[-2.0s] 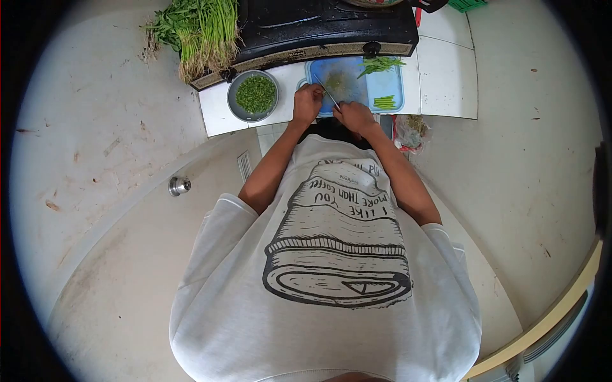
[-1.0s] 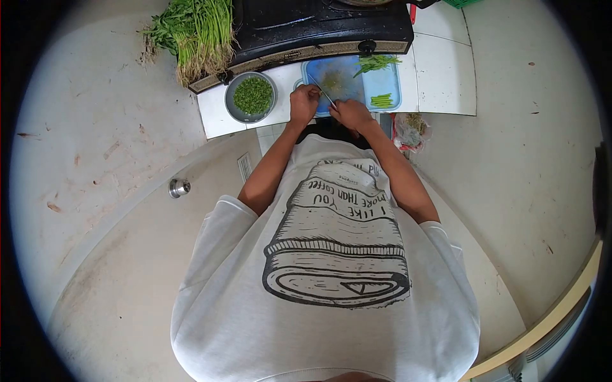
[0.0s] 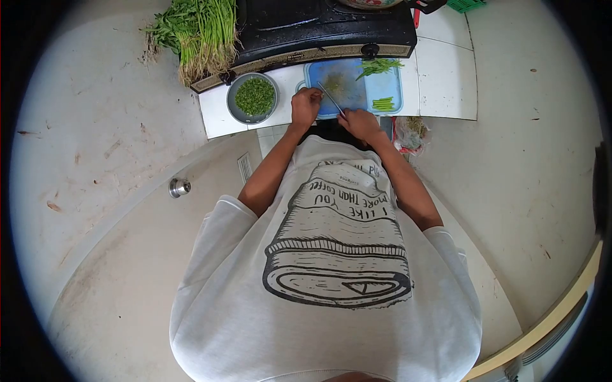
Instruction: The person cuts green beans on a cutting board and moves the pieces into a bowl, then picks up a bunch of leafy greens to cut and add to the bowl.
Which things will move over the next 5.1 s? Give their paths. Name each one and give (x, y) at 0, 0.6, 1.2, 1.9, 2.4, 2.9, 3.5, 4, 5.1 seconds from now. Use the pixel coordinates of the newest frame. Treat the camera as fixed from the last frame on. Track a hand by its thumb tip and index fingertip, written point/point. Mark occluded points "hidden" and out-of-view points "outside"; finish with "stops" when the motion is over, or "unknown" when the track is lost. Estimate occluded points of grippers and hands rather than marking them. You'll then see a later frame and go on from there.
right hand: (338, 118)/(347, 118) (334, 115)/(342, 115) (331, 114)/(341, 114) (330, 113)/(340, 114) (336, 113)/(346, 114) (330, 112)/(340, 112) stops

